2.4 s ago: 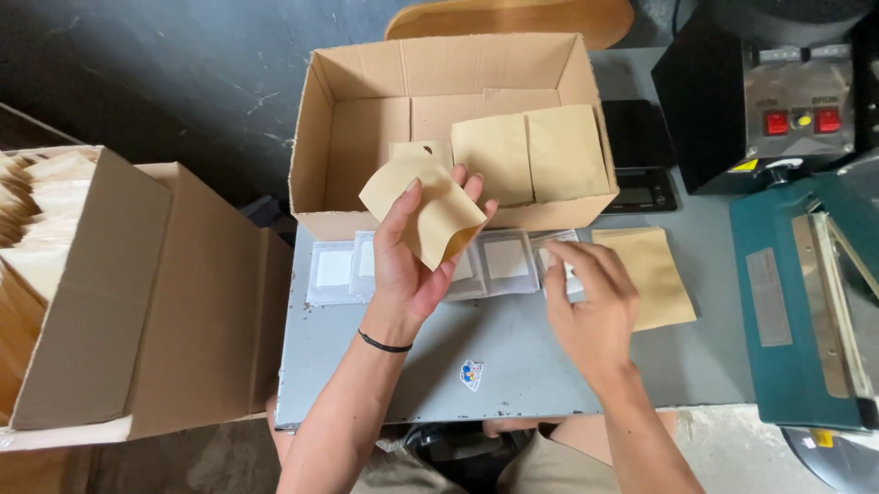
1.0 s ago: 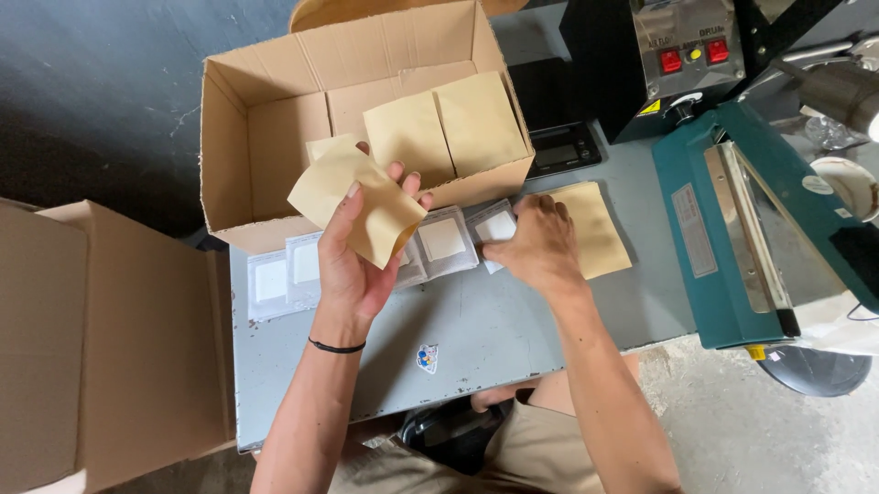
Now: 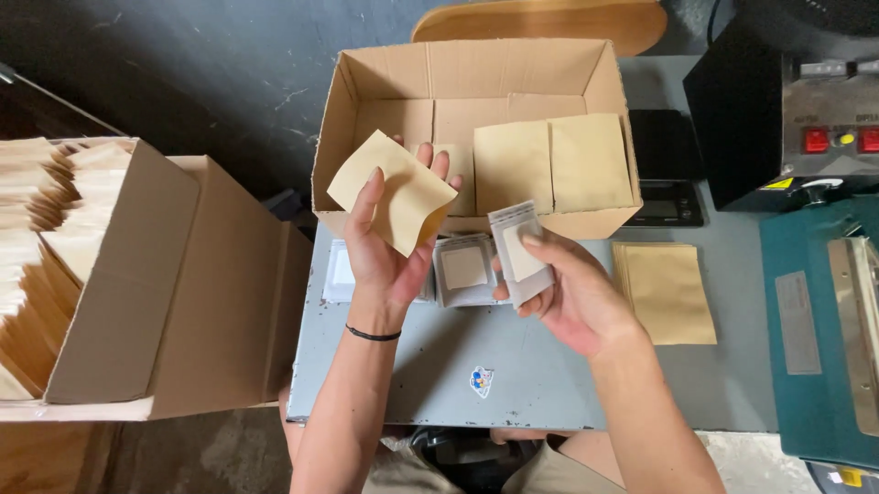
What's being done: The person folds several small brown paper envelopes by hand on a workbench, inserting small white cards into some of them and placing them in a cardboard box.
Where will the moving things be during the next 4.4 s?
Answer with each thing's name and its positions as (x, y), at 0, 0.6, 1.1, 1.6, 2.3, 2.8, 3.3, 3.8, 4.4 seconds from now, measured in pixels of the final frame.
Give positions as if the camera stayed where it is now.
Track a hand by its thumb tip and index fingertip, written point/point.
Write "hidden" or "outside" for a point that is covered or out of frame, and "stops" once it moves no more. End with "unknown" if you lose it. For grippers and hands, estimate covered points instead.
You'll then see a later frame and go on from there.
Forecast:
brown paper envelope: (393, 192) (384, 194) (393, 195) (392, 197) (405, 198) (416, 200) (429, 200) (435, 204) (425, 200)
white card sachet: (522, 252) (492, 242) (479, 256) (476, 256) (472, 268) stops
left hand: (376, 170)/(400, 147) (373, 175)/(391, 149) (380, 177)/(408, 154) (382, 178)/(416, 152) (397, 185)/(453, 158) (411, 187)/(467, 165) (424, 190)/(482, 167) (433, 192)/(487, 166) (427, 188)/(478, 155)
right hand: (520, 236)/(510, 249) (483, 217)/(477, 236) (468, 235)/(466, 252) (458, 237)/(459, 256) (452, 247)/(453, 270) (453, 250)/(448, 259) (463, 252)/(458, 246) (469, 252)/(463, 248) (466, 259)/(463, 242)

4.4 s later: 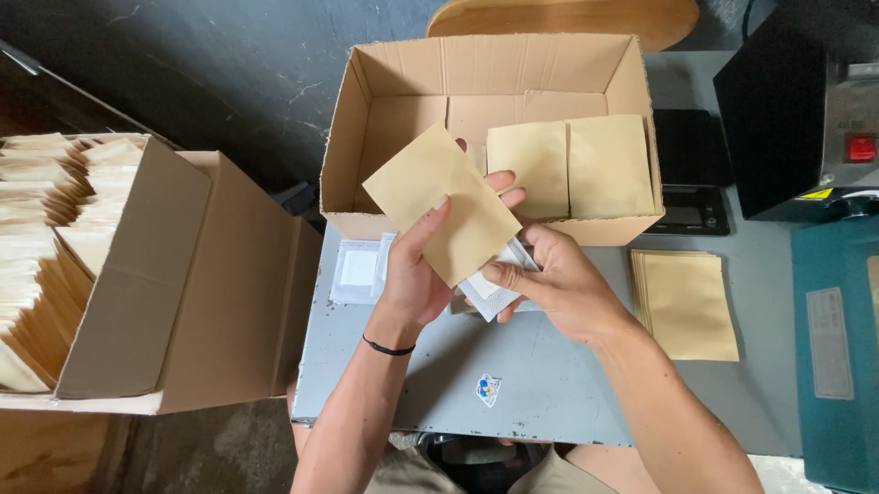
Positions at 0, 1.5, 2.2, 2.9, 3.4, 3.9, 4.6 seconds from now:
brown paper envelope: (442, 204) (429, 212) (436, 216) (439, 218) (441, 221) (442, 222) (464, 222)
white card sachet: (490, 276) (468, 271) (462, 274) (456, 272) hidden hidden hidden
left hand: (445, 192)/(500, 159) (388, 180)/(396, 147) (391, 181)/(410, 149) (390, 182)/(410, 148) (394, 183)/(414, 151) (396, 184)/(419, 153) (470, 185)/(485, 170)
right hand: (481, 266)/(478, 248) (503, 258)/(476, 261) (493, 256)/(474, 259) (477, 254)/(474, 257) (476, 255)/(473, 255) (490, 252)/(487, 263) (504, 251)/(508, 250)

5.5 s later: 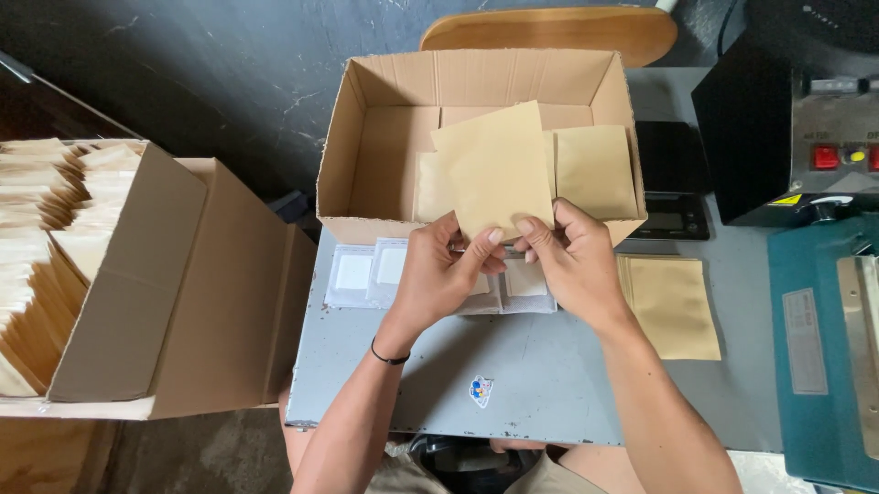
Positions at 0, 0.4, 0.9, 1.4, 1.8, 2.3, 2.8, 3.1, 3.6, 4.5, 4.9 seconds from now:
brown paper envelope: (494, 172) (495, 172) (514, 187) (508, 213) (514, 220) (427, 154) (442, 181) (443, 185) (443, 188) (445, 186) (295, 149)
left hand: (501, 233)/(496, 242) (498, 232)/(496, 244) (498, 229)/(484, 213) (507, 231)/(487, 218) (499, 242)/(491, 213) (419, 161)/(401, 155) (437, 183)/(421, 162) (427, 192)/(410, 151) (432, 191)/(429, 150) (433, 185)/(433, 148) (409, 159)/(414, 128)
right hand: (524, 216)/(525, 237) (521, 216)/(522, 243) (532, 227)/(550, 229) (521, 225)/(539, 208) (519, 235)/(531, 212) (570, 189)/(564, 208) (538, 204)/(535, 213) (535, 203)/(533, 216) (533, 204)/(531, 218) (533, 206)/(530, 220) (485, 187)/(490, 199)

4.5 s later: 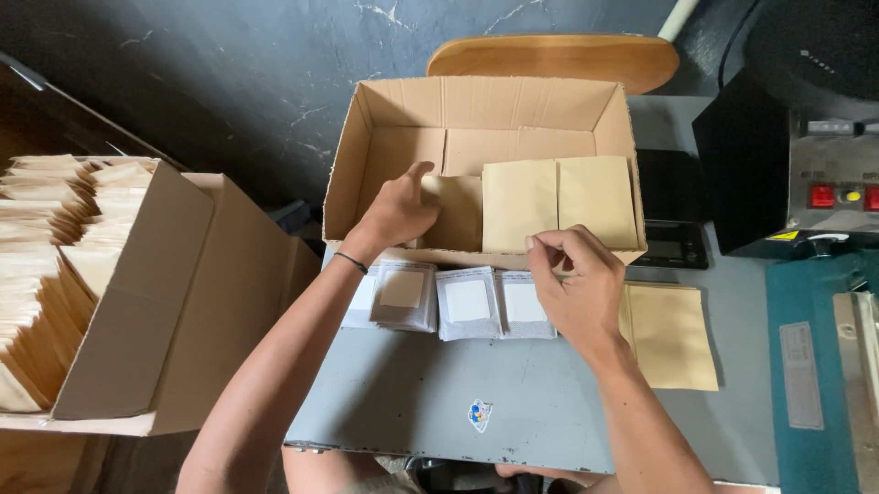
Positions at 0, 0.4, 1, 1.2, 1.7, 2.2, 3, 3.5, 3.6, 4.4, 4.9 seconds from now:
brown paper envelope: (449, 211) (440, 232) stops
brown paper envelope: (669, 336) (669, 336) (669, 336) (553, 238) (574, 246) hidden (477, 299) (460, 285) (462, 278) (474, 315) (512, 358)
left hand: (437, 210)/(438, 173) (416, 192)/(421, 163) (525, 299)/(530, 258) (531, 294)/(523, 250) (543, 296)/(530, 247) (473, 224)/(479, 221) (482, 248)/(492, 248) (487, 264)/(497, 272) (487, 265)/(497, 270) (474, 259)/(451, 232) (495, 277)/(486, 246)
right hand: (535, 238)/(532, 252) (488, 218)/(493, 230) (556, 250)/(579, 241) (549, 249)/(585, 225) (585, 235)/(589, 248) (539, 219)/(499, 201) (507, 257)/(503, 237) (512, 260)/(503, 236) (512, 261)/(500, 237) (541, 252)/(531, 235) (530, 261)/(531, 255)

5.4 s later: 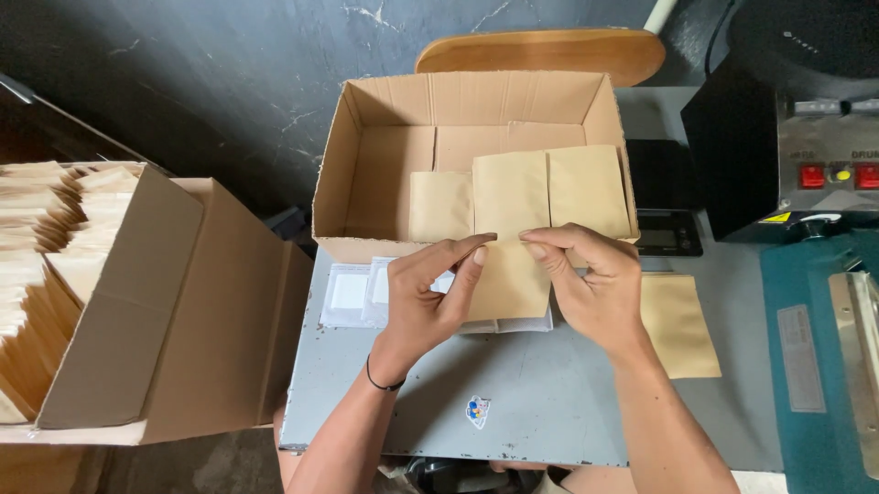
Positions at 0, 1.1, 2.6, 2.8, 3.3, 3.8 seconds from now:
brown paper envelope: (504, 280) (496, 223) (508, 216) stops
left hand: (481, 253)/(496, 246) (506, 268)/(507, 233) (510, 265)/(511, 230) (510, 263)/(513, 231) (513, 265)/(513, 232) (516, 268)/(518, 235)
right hand: (530, 240)/(518, 238) (517, 243)/(500, 227) (526, 240)/(514, 243) (525, 241)/(517, 244) (523, 236)/(516, 253) (528, 236)/(518, 252)

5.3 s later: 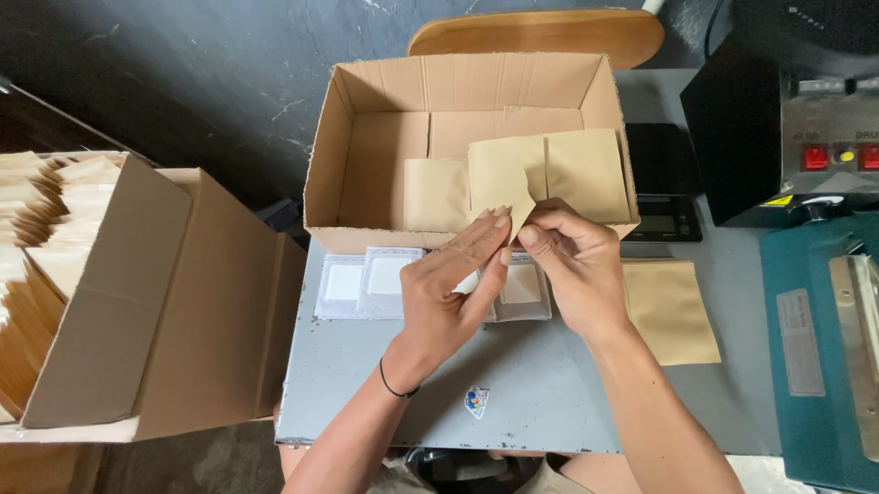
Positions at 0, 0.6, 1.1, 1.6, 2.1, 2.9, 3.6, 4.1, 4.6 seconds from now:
brown paper envelope: (510, 202) (509, 201) (510, 202) (480, 201) (478, 201) (477, 202) (475, 205) (482, 196) (482, 198)
left hand: (510, 254)/(515, 221) (510, 255)/(514, 221) (510, 254)/(514, 223) (487, 246)/(493, 227) (495, 247)/(495, 225) (491, 249)/(488, 223) (485, 249)/(485, 226) (489, 247)/(494, 229) (497, 247)/(503, 227)
right hand: (521, 226)/(514, 239) (519, 223)/(512, 240) (523, 225)/(515, 242) (501, 237)/(499, 223) (506, 233)/(501, 223) (505, 235)/(499, 223) (501, 243)/(496, 229) (513, 241)/(508, 231) (518, 236)/(509, 234)

